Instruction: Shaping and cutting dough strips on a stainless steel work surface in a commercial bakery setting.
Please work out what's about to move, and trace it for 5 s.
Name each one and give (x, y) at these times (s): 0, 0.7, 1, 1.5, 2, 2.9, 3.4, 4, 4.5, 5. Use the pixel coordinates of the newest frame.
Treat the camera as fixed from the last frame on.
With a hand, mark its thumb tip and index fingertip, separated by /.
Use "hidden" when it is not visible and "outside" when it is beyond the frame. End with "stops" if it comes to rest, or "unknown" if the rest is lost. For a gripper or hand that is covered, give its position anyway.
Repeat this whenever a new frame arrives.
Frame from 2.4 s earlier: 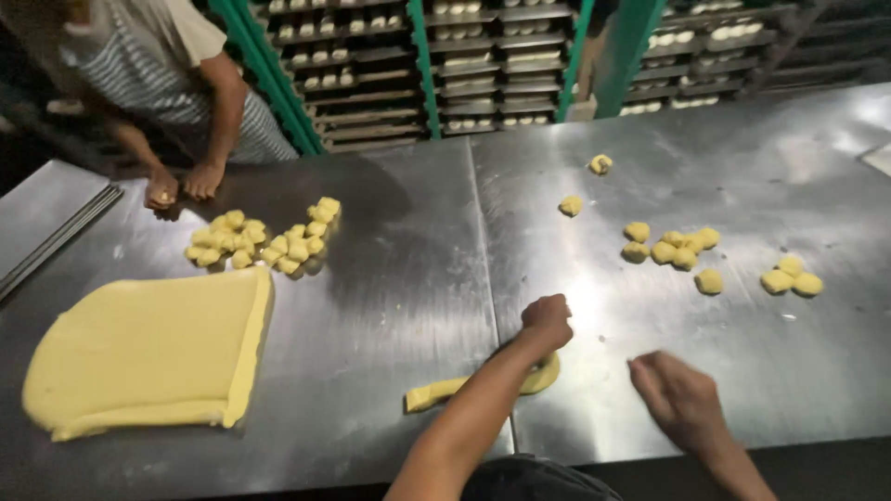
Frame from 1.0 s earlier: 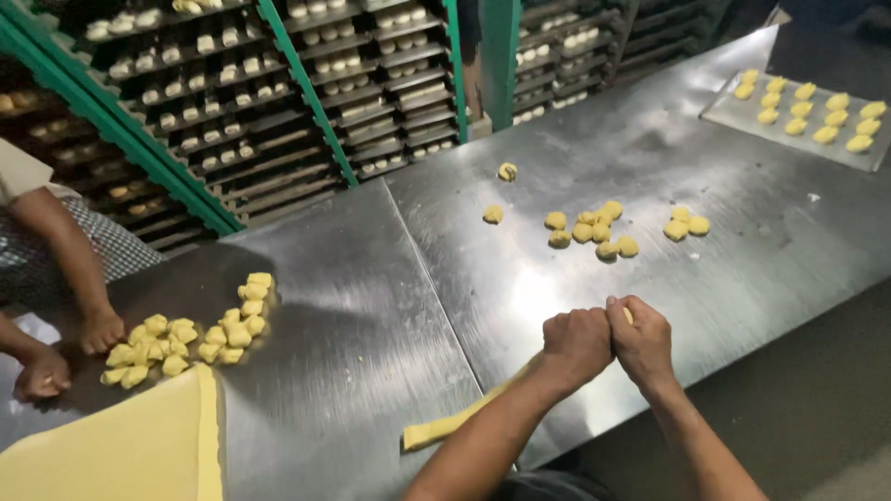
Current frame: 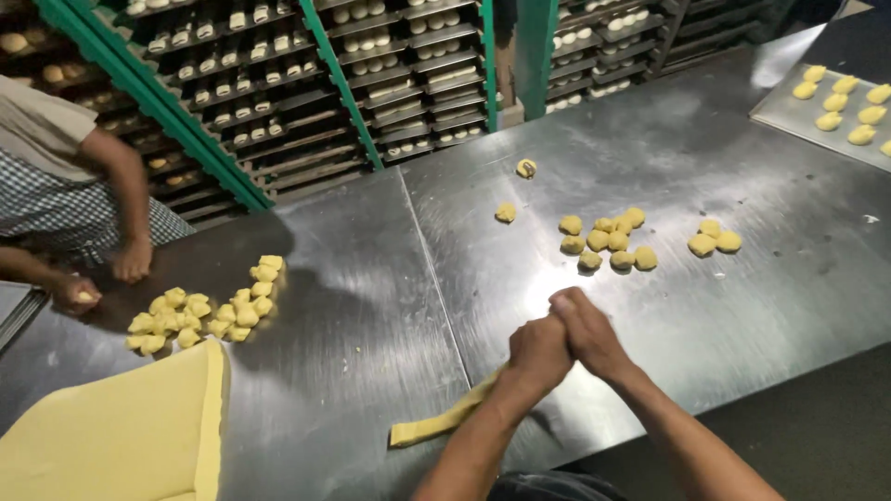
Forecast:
long yellow dough strip: (480, 394) (475, 380) (444, 395) (457, 383) (480, 356) (479, 387) (538, 343) (534, 354) (476, 390) (539, 345)
left hand: (568, 329)/(562, 328) (497, 320)/(499, 305) (513, 338)/(504, 300) (535, 322)/(533, 322) (501, 311)/(502, 291) (548, 334)/(541, 337) (534, 342)/(526, 295) (550, 347)/(545, 348) (482, 347)/(477, 313) (555, 344)/(543, 346)
right hand: (558, 303)/(551, 304) (530, 356)/(536, 352) (514, 336)/(510, 319) (532, 285)/(534, 299) (556, 311)/(563, 305) (552, 314)/(553, 327) (544, 349)/(538, 318) (538, 311)/(542, 325) (525, 355)/(528, 337) (547, 318)/(543, 309)

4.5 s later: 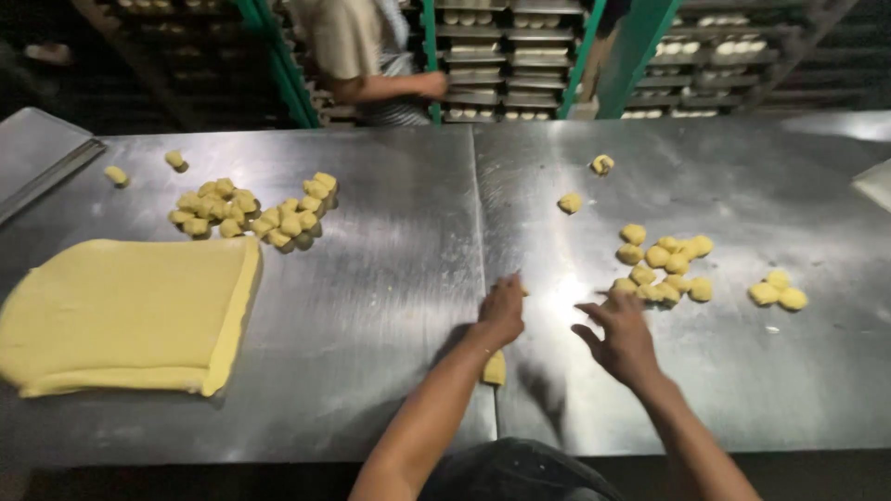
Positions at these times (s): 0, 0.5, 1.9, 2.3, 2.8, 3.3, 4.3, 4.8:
long yellow dough strip: (497, 355) (580, 329) (607, 329) (579, 342) (597, 325) (614, 322) (570, 331) (585, 333)
left hand: (516, 318)/(520, 284) (596, 334)/(582, 332) (623, 338)/(613, 341) (614, 343)/(607, 346) (579, 332)/(589, 283) (617, 339)/(605, 335) (577, 347)/(578, 308) (582, 346)/(572, 340)
right hand: (565, 334)/(573, 318) (597, 306)/(595, 297) (621, 308)/(618, 302) (629, 318)/(625, 337) (599, 320)/(609, 296) (634, 310)/(630, 302) (580, 329)/(590, 305) (611, 321)/(613, 314)

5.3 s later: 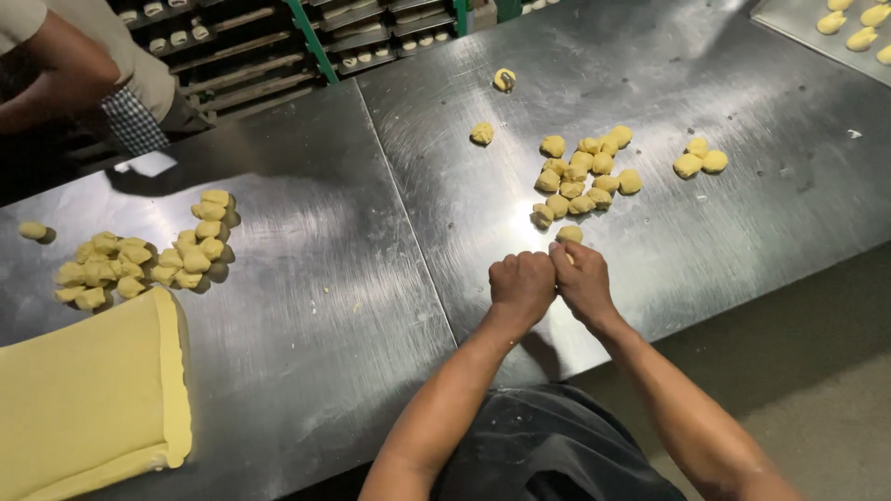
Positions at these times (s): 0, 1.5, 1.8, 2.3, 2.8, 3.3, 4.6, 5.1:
long yellow dough strip: (543, 274) (521, 281) (417, 314) (394, 411) (358, 398) hidden hidden hidden
small yellow dough piece: hidden (553, 276) (616, 249) hidden hidden hidden hidden hidden
left hand: (542, 268)/(539, 274) (515, 273)/(510, 278) (432, 311)/(419, 322) (402, 394)/(402, 397) (361, 397)/(355, 392) (178, 440)/(179, 439) outside outside
right hand: (556, 246)/(556, 264) (542, 271)/(542, 288) (591, 251)/(594, 245) (605, 244)/(614, 226) (519, 326)/(513, 299) (432, 374)/(428, 349) (378, 446)/(373, 432) outside

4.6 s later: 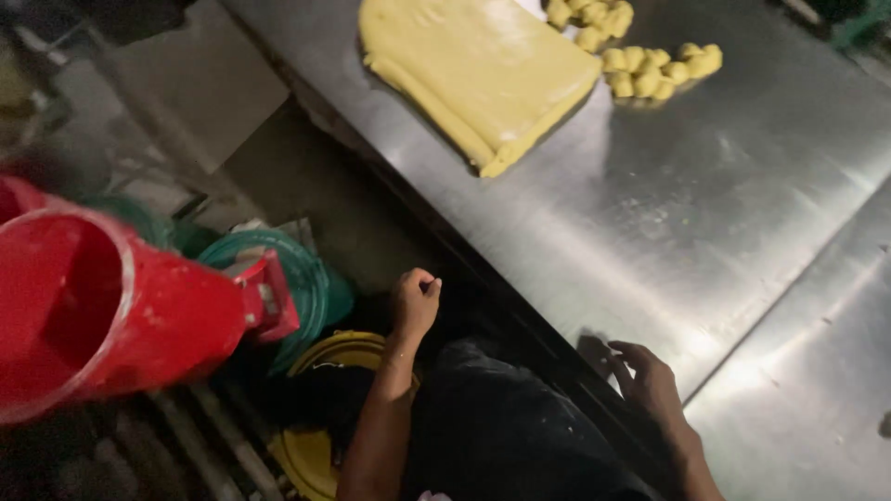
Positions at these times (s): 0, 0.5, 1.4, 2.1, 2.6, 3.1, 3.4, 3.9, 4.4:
long spatula knife with wooden handle: outside outside outside outside outside outside outside (338, 218) (333, 185)
left hand: (439, 279)/(430, 281) (352, 292)/(347, 297) (272, 231)/(269, 240) (233, 196)/(238, 210) (258, 217)/(257, 226) (236, 188)/(233, 204) (236, 191)/(239, 198) (302, 244)/(305, 233) (312, 224)/(312, 225)
right hand: (612, 358)/(612, 344) (473, 288)/(460, 273) (337, 72)/(332, 66) unknown

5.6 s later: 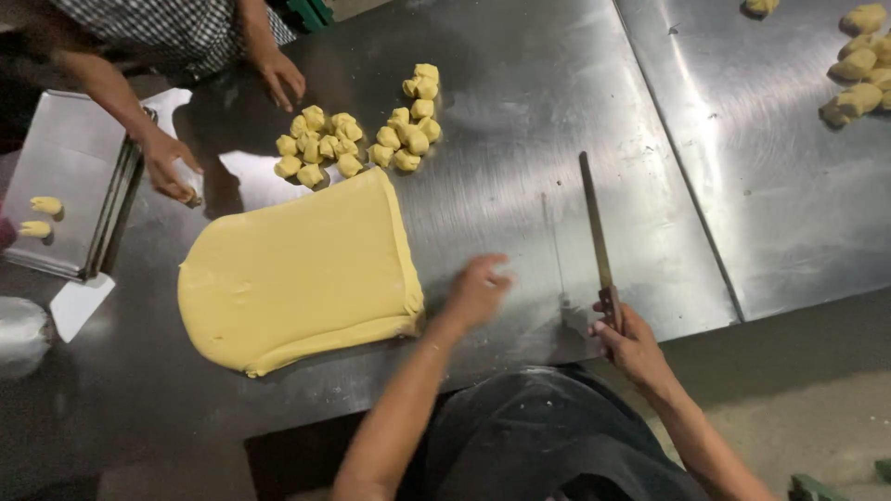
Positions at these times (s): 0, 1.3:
long spatula knife with wooden handle: (600, 248) (685, 244)
left hand: (511, 275)/(502, 255) (418, 136)/(419, 139)
right hand: (597, 323)/(595, 308) (637, 302)/(642, 290)

